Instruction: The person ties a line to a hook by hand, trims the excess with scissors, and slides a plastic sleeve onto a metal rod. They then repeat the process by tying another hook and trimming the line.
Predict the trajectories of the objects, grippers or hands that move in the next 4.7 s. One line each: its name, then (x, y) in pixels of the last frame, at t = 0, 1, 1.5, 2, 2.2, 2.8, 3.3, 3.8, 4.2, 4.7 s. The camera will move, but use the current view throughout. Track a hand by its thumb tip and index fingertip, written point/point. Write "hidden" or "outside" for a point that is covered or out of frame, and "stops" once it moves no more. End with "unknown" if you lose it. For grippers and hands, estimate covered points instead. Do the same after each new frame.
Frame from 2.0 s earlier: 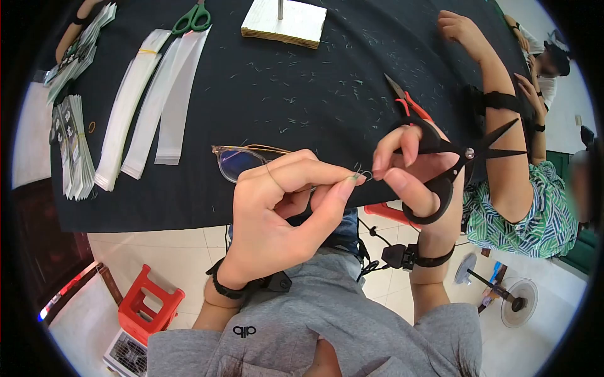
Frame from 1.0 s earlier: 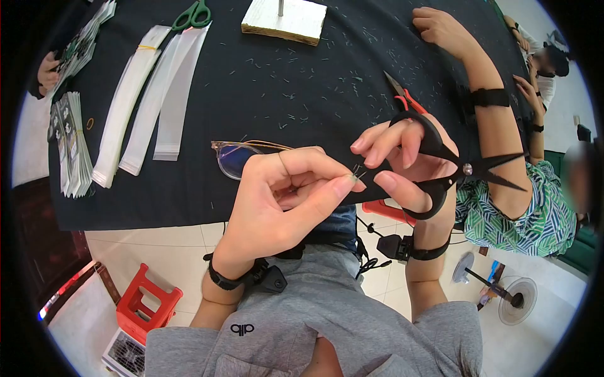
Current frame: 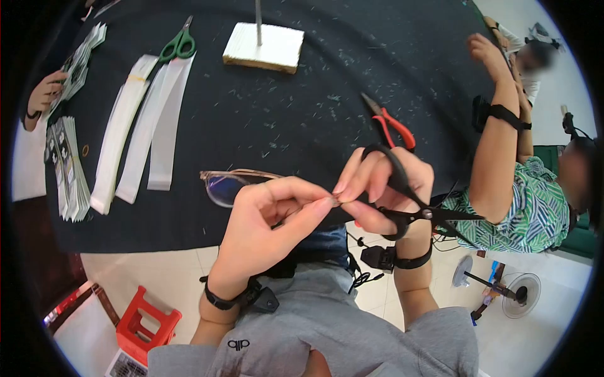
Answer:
black scissors: (421, 210) (378, 185) (362, 198) (371, 195) (381, 194) (372, 202) (384, 198) (372, 203) (373, 202) (365, 204)
fishing hooks with green line: (336, 201) (328, 177) (329, 188) (332, 192) (334, 190) (330, 194) (333, 192) (330, 189) (330, 189) (324, 190)
left hand: (323, 205)/(329, 198) (313, 192)/(316, 181) (316, 201)/(319, 188) (318, 207)/(322, 192) (319, 205)/(323, 191) (315, 202)/(323, 190) (319, 208)/(323, 193) (314, 209)/(317, 196) (311, 208)/(316, 196) (306, 209)/(309, 197)
right hand: (345, 213)/(373, 199) (332, 209)/(372, 166) (334, 209)/(376, 189) (351, 204)/(389, 194) (353, 202)/(392, 196) (368, 205)/(392, 205) (375, 201)/(399, 203) (375, 210)/(392, 207) (379, 213)/(393, 209) (373, 213)/(386, 213)

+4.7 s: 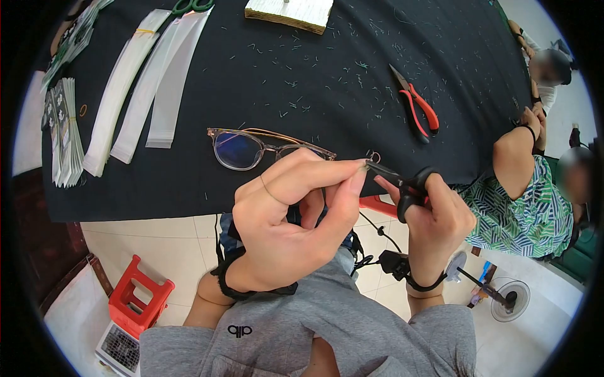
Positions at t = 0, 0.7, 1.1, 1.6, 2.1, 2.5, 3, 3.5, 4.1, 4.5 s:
black scissors: (403, 183) (415, 125) (397, 115) stops
fishing hooks with green line: (371, 160) (377, 171) (375, 177) (384, 191) (386, 190) (383, 194) (386, 198) (381, 200) (389, 197) (438, 226)
left hand: (345, 180)/(354, 166) (357, 182)/(363, 169) (354, 186)/(361, 176) (365, 199)/(371, 185) (367, 197)/(372, 185) (370, 195)/(367, 186) (369, 208)/(372, 194) (366, 205)/(367, 196) (363, 199)/(379, 186) (209, 245)/(244, 271)
right hand: (404, 193)/(421, 196) (414, 144)/(430, 138) (409, 145)/(415, 129) (385, 197)/(396, 186) (391, 200)/(398, 189) (388, 204)/(395, 194) (389, 206)/(399, 194) (384, 210)/(394, 197) (390, 204)/(403, 192) (469, 206)/(485, 208)

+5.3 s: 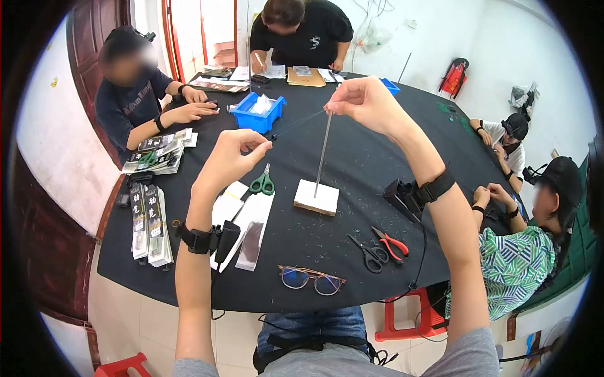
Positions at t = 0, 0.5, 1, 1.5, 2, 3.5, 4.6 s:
fishing hooks with green line: (311, 117) (312, 121) (324, 124) hidden hidden hidden hidden
clear plastic sleeve: (255, 233) (255, 233) (255, 233) (255, 233) (257, 229) (381, 159) (332, 99)
left hand: (266, 145)/(267, 144) (271, 151)/(271, 150) (296, 151)/(302, 167) (310, 164)/(310, 172) stops
right hand: (333, 107)/(333, 108) (331, 109)/(331, 112) (330, 113)/(328, 109) (287, 206)/(295, 198) (258, 219)/(260, 202) (368, 174)/(360, 179) (339, 84)/(336, 89)

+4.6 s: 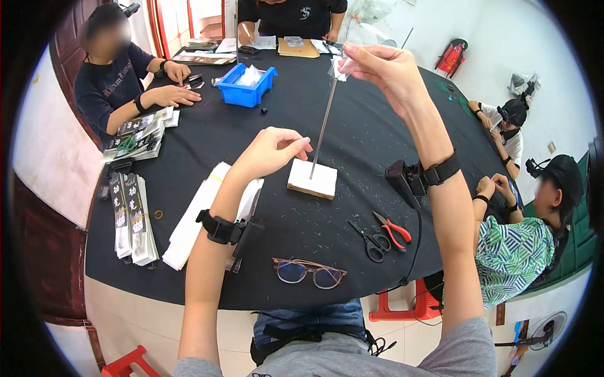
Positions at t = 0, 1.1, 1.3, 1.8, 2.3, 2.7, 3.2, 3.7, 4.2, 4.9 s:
clear plastic sleeve: (343, 62) (336, 82) (341, 80) (339, 90) (328, 116) (327, 117) (324, 10) (199, 87) (194, 152) (246, 155)
left hand: (307, 142)/(307, 150) (308, 141)/(309, 149) (296, 131)/(301, 141) (287, 123)/(290, 126) (320, 89)/(321, 80) (331, 81)/(329, 81) outside (64, 113)/(66, 81) (56, 144)/(62, 109) (123, 101)/(141, 109)
right hand: (350, 47)/(344, 54) (326, 102)/(324, 100) (325, 115)/(322, 113) (319, 129)/(314, 131) (312, 156)/(309, 156) (311, 155)/(310, 152) (335, 64)/(337, 46) (206, 76)/(207, 75) (204, 163)/(210, 149) (387, 173)/(388, 167)

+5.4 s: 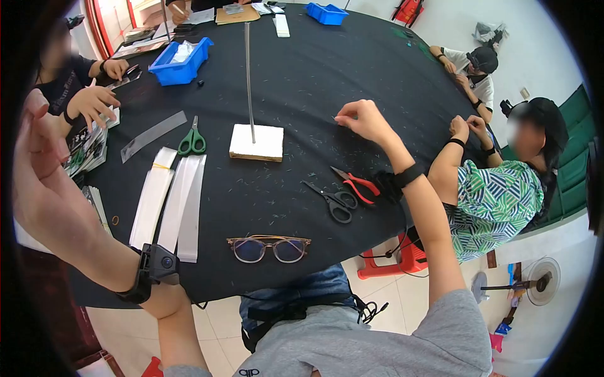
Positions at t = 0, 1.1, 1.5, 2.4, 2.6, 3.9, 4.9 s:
fishing hooks with green line: (336, 121) (314, 151) (298, 136) (295, 168) (297, 170) (276, 165) (295, 174)
right hand: (340, 116)/(341, 116) (326, 152)/(321, 156) (315, 180)/(307, 181) (311, 189)/(302, 185) (308, 197)/(299, 192) (275, 209)/(273, 209) (317, 191)/(315, 181)

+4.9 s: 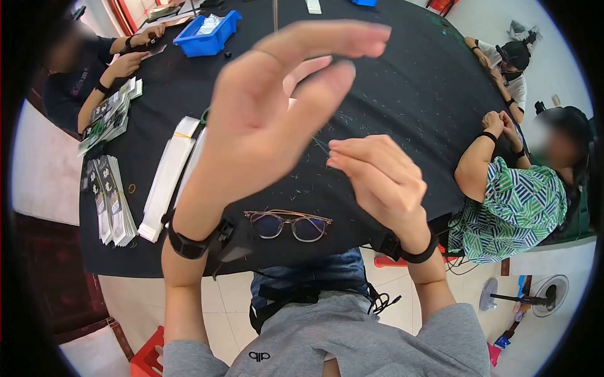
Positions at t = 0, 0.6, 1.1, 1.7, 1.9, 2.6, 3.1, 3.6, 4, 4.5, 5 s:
fishing hooks with green line: (322, 146) (368, 130) (376, 140) (378, 146) (382, 149) (385, 162) (397, 137) (401, 141) (400, 143) (396, 139) (372, 124)
left hand: (315, 85)/(370, 44) (351, 137)/(349, 133) (358, 138)/(366, 130) (359, 145)/(366, 137) (355, 145)/(359, 146) (363, 169)/(365, 165) (365, 145)/(373, 136) (373, 150)/(384, 141) (372, 153)/(384, 146) (370, 150)/(378, 142) (356, 134)/(356, 125)
right hand: (345, 168)/(343, 155) (371, 159)/(376, 141) (379, 162)/(390, 150) (382, 159)/(391, 151) (385, 162)/(396, 153) (386, 173)/(397, 164) (387, 150)/(416, 135) (386, 149)/(407, 142) (387, 147)/(412, 134) (383, 160)/(402, 153) (378, 192)/(385, 181)

